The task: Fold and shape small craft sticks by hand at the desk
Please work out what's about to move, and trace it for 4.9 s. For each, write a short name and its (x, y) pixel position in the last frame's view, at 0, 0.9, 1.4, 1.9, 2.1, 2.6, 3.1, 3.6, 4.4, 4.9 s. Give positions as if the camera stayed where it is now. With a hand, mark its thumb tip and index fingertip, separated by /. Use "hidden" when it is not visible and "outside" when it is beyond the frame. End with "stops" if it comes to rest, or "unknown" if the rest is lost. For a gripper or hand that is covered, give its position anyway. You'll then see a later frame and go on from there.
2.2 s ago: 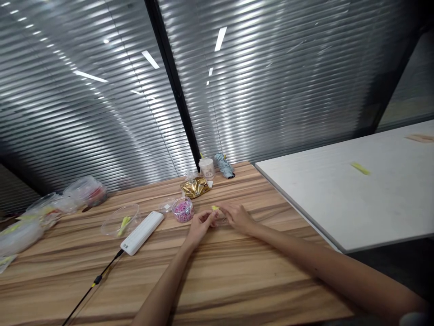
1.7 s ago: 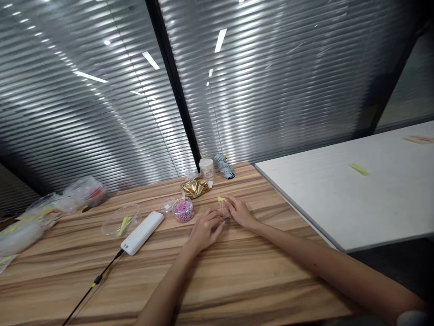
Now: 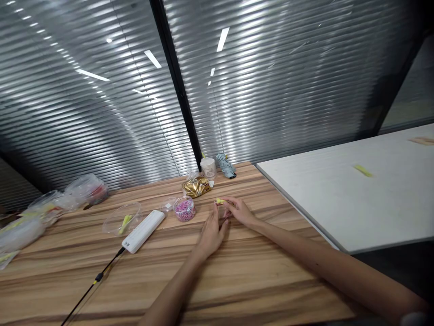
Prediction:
yellow craft strip: (220, 201) (219, 202) (223, 201) (218, 207) (217, 208) (222, 203) (219, 204) (218, 213) (216, 212) (216, 208)
left hand: (227, 222)/(218, 202) (226, 224)/(227, 214) (216, 214)/(218, 212) (215, 211)/(216, 209) (214, 210)/(214, 210) (205, 205)/(207, 206) (212, 208)/(212, 198) (217, 214)/(216, 209) (221, 216)/(219, 213) (219, 214)/(219, 210)
right hand: (222, 203)/(218, 201) (221, 204)/(218, 202) (223, 204)/(219, 199) (221, 210)/(216, 209) (219, 211)/(214, 209) (223, 206)/(219, 201) (223, 207)/(219, 205) (219, 213)/(219, 215) (218, 212)/(221, 213) (220, 208)/(222, 210)

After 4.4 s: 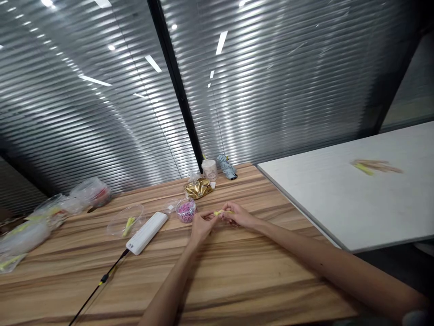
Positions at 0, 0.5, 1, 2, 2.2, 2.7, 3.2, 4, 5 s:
left hand: (223, 216)/(221, 214) (221, 215)/(221, 211) (217, 210)/(218, 207) (220, 213)/(219, 211) (218, 213)/(216, 206) (215, 212)/(214, 210) (214, 212)/(214, 213) (214, 212)/(213, 215) (207, 208)/(207, 208)

